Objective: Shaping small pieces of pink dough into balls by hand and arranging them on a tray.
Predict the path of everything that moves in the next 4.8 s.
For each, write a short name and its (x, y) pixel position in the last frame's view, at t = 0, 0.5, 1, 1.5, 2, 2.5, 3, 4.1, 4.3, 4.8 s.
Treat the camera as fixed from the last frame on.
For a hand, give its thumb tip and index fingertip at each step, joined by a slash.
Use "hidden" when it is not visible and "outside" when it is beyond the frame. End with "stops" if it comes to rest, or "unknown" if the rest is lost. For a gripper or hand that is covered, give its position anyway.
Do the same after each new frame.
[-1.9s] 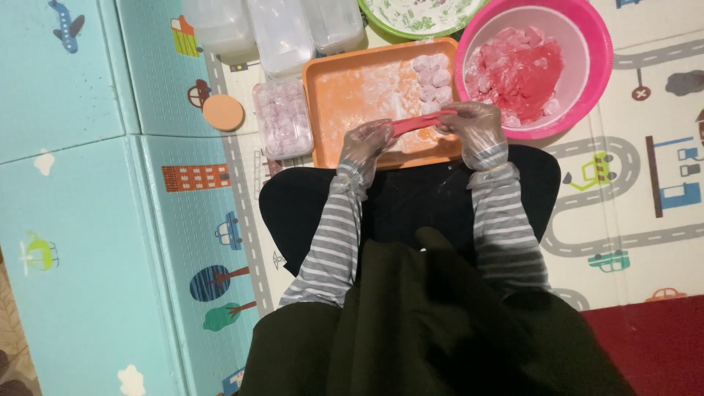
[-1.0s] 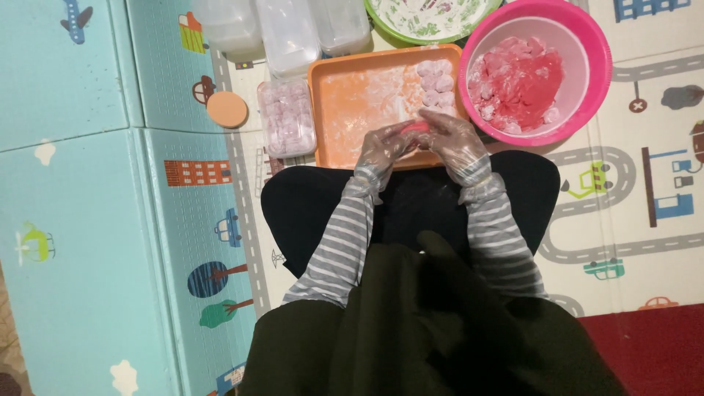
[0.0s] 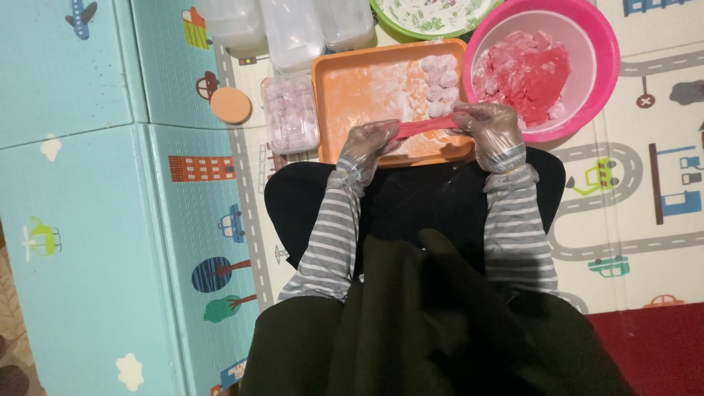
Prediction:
small piece of pink dough: (426, 126) (417, 120) (409, 127) (413, 132) (416, 129) (417, 124) (404, 119) (411, 125) (415, 125) (420, 124)
left hand: (395, 130)/(395, 122) (396, 111)/(406, 112) (403, 121)/(404, 112) (409, 134)/(406, 121) (397, 132)/(396, 122) (393, 129)/(389, 120) (397, 117)/(400, 112) (402, 125)/(396, 116) (402, 125)/(398, 118) (397, 127)/(397, 121)
right hand: (454, 114)/(459, 103) (415, 133)/(416, 104) (422, 125)/(438, 95) (409, 136)/(413, 116) (432, 129)/(436, 111) (437, 121)/(443, 101) (419, 142)/(413, 107) (423, 122)/(429, 108) (432, 120)/(438, 105) (442, 114)/(449, 101)

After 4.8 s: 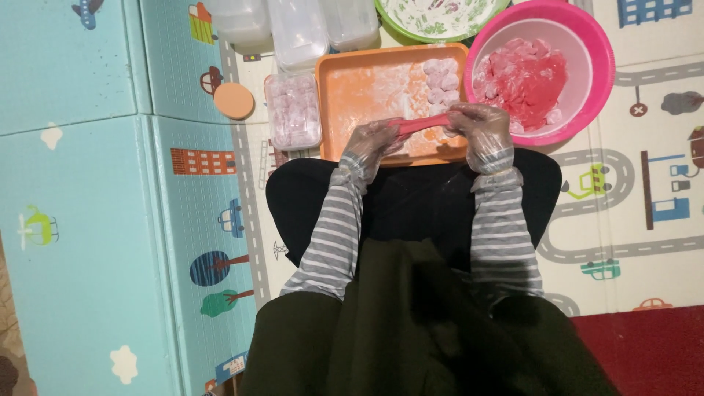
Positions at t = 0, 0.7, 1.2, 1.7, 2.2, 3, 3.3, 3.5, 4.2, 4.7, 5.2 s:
small piece of pink dough: (424, 123) (405, 120) (407, 132) (421, 125) (423, 121) (413, 126) (408, 129) (415, 127) (424, 124) (423, 121) (401, 119)
right hand: (445, 114)/(453, 101) (422, 125)/(432, 99) (399, 138)/(403, 120) (431, 124)/(439, 105) (440, 122)/(443, 104) (409, 133)/(416, 99) (403, 136)/(405, 117) (419, 127)/(424, 109) (454, 121)/(452, 104) (434, 122)/(430, 109) (403, 141)/(402, 113)

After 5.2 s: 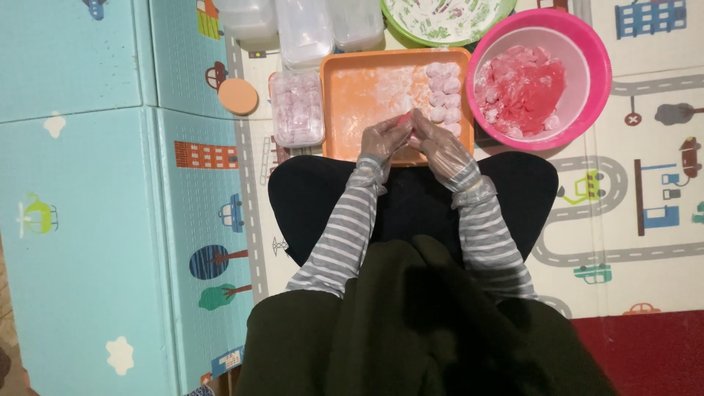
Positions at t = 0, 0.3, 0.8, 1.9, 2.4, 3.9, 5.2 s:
small piece of pink dough: (405, 119) (414, 130) (415, 131) (427, 123) (408, 124) (427, 130) (420, 135)
left hand: (412, 124)/(404, 117) (408, 123)/(406, 120) (405, 133)/(403, 123) (409, 125)/(407, 119) (408, 125)/(404, 117) (406, 134)/(404, 127) (423, 139)/(415, 127)
right hand: (406, 140)/(406, 113) (415, 130)/(426, 98) (425, 135)/(420, 114) (439, 123)/(440, 107) (424, 135)/(432, 102) (448, 127)/(453, 111) (414, 135)/(418, 118)

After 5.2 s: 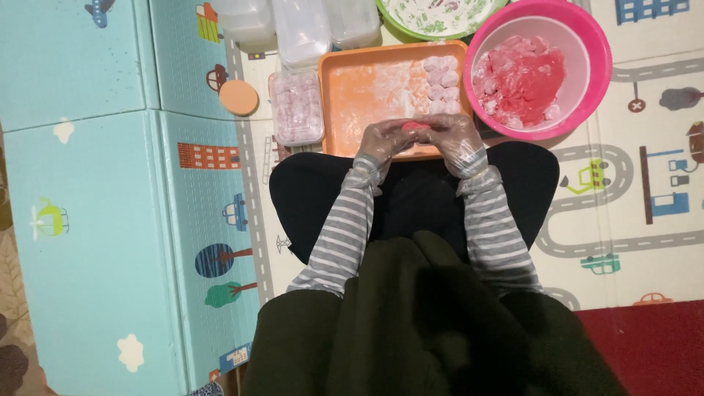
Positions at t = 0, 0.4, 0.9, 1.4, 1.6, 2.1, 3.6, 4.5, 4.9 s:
small piece of pink dough: (415, 128) (419, 128) (427, 123) (417, 123) (414, 124) (403, 130) hidden hidden (398, 126)
left hand: (419, 132)/(411, 121) (408, 128)/(404, 121) (404, 125)/(400, 121) (400, 114)/(409, 121) (385, 108)/(411, 119) (368, 109)/(415, 111) (368, 119)/(413, 105) (349, 117)/(400, 100) (345, 119)/(398, 97)
right hand: (408, 128)/(412, 110) (431, 126)/(432, 110) (448, 117)/(454, 102) (425, 133)/(423, 102) (420, 129)/(421, 104) (405, 137)/(404, 113) (376, 161)/(380, 124) (369, 180)/(369, 133) (390, 146)/(398, 113)

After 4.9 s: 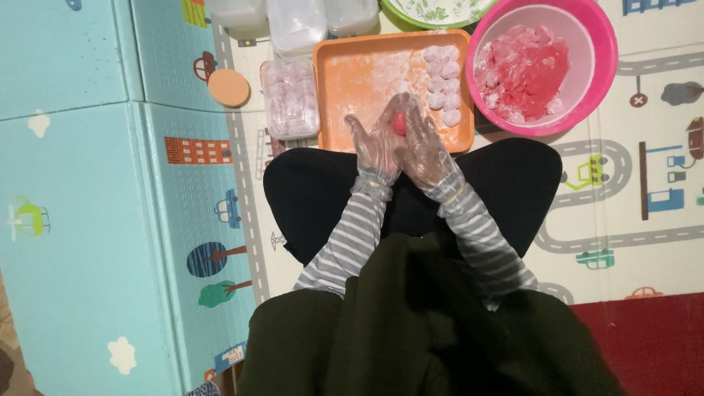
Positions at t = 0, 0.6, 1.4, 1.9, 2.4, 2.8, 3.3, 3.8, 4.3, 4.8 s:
small piece of pink dough: (399, 124) (384, 138) (395, 123) (399, 125) (403, 127) (405, 124) (407, 121) (404, 124) (402, 127) (400, 136)
left hand: (344, 116)/(399, 93) (355, 115)/(405, 99) (344, 111)/(395, 88) (351, 111)/(405, 92) (347, 111)/(402, 92) (368, 112)/(409, 94) (347, 116)/(402, 91) (364, 119)/(410, 98) (340, 113)/(400, 92) (341, 112)/(403, 89)
right hand: (391, 145)/(400, 111) (387, 178)/(385, 139) (390, 166)/(400, 125) (381, 162)/(381, 121) (398, 180)/(401, 136) (380, 170)/(380, 124) (403, 155)/(411, 121) (384, 177)/(384, 130) (404, 167)/(409, 130) (391, 174)/(400, 127)

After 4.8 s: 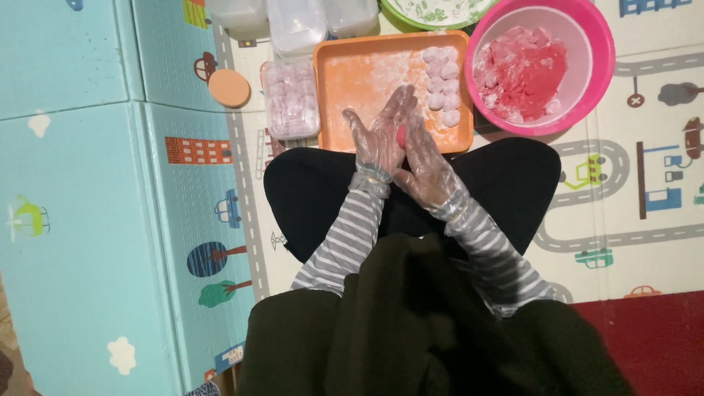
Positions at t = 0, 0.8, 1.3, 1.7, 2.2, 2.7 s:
left hand: (342, 111)/(404, 90) (346, 118)/(410, 95) (349, 118)/(408, 101) (353, 120)/(407, 103) (345, 118)/(408, 100) (361, 122)/(417, 103)
right hand: (393, 173)/(402, 127) (398, 155)/(405, 109) (385, 195)/(385, 149) (384, 169)/(382, 125) (401, 188)/(410, 139) (378, 179)/(382, 128)

